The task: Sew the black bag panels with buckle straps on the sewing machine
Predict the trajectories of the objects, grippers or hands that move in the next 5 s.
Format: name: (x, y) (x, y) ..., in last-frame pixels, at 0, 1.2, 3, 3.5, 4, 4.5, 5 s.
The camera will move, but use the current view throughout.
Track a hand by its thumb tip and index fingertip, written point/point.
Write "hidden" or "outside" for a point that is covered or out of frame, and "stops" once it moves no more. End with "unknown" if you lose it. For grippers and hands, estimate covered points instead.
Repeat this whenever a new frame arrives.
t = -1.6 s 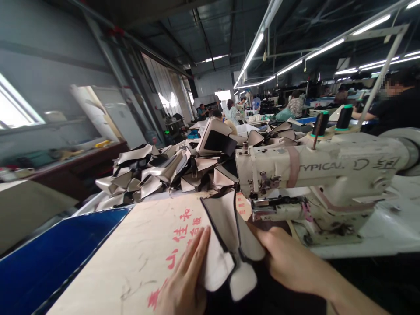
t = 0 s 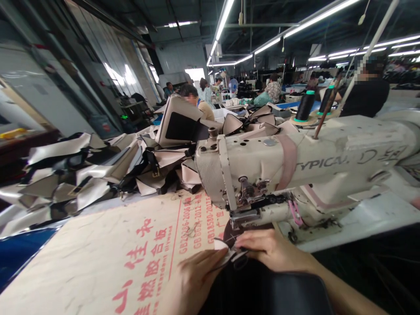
black and beige bag panel with buckle strap: (253, 287) (242, 288) (216, 248) (214, 256) (193, 272) (193, 251) (190, 256)
left hand: (219, 267)/(229, 254) (229, 245)/(228, 252) (221, 207)/(219, 210) (214, 220)/(217, 220) (234, 215)/(220, 220) (226, 216)/(222, 220) (225, 215)/(218, 226)
right hand: (247, 256)/(235, 249) (244, 253)/(238, 252) (232, 221)/(231, 236) (230, 223)/(229, 235) (234, 223)/(226, 235) (232, 220)/(226, 224) (231, 221)/(226, 230)

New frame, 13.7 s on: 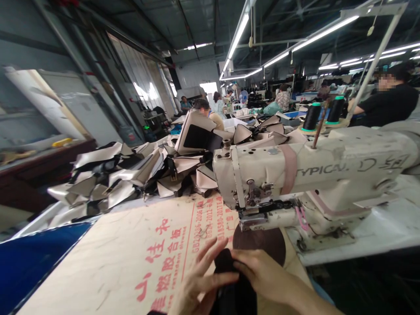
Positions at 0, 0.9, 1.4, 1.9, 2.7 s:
black and beige bag panel with buckle strap: (233, 290) (253, 281) (258, 277) (256, 272) (251, 269)
left hand: (221, 280)/(234, 279) (244, 275)/(251, 261) (244, 266)/(258, 249) (248, 250)/(252, 252) (241, 242)/(248, 243)
right hand: (236, 265)/(222, 260) (264, 260)/(250, 265) (261, 258)/(265, 265) (257, 246)/(250, 245) (253, 239)/(251, 244)

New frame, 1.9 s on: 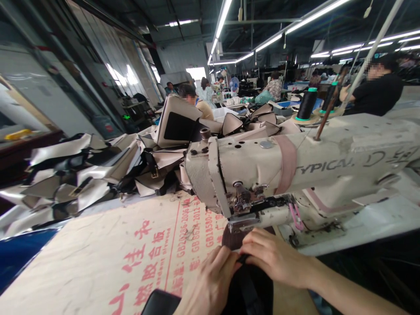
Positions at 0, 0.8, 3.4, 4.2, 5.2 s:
black and beige bag panel with buckle strap: (246, 292) (239, 289) (184, 248) (188, 254) (175, 253)
left hand: (237, 264)/(241, 264) (228, 256)/(237, 256) (219, 222)/(216, 220) unknown
right hand: (247, 260)/(239, 258) (242, 250)/(241, 256) (231, 227)/(222, 232) (229, 228)/(221, 235) (228, 226)/(223, 237)

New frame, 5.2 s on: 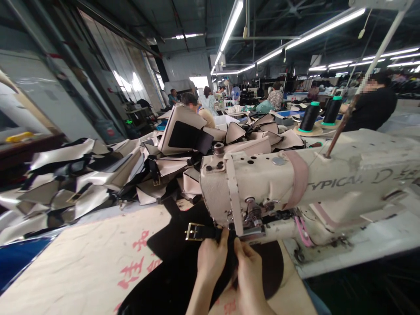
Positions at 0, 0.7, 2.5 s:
left hand: (224, 230)/(225, 236) (224, 228)/(225, 229) (222, 223)/(224, 224)
right hand: (236, 239)/(229, 250) (378, 234)/(379, 214) (236, 236)/(240, 257)

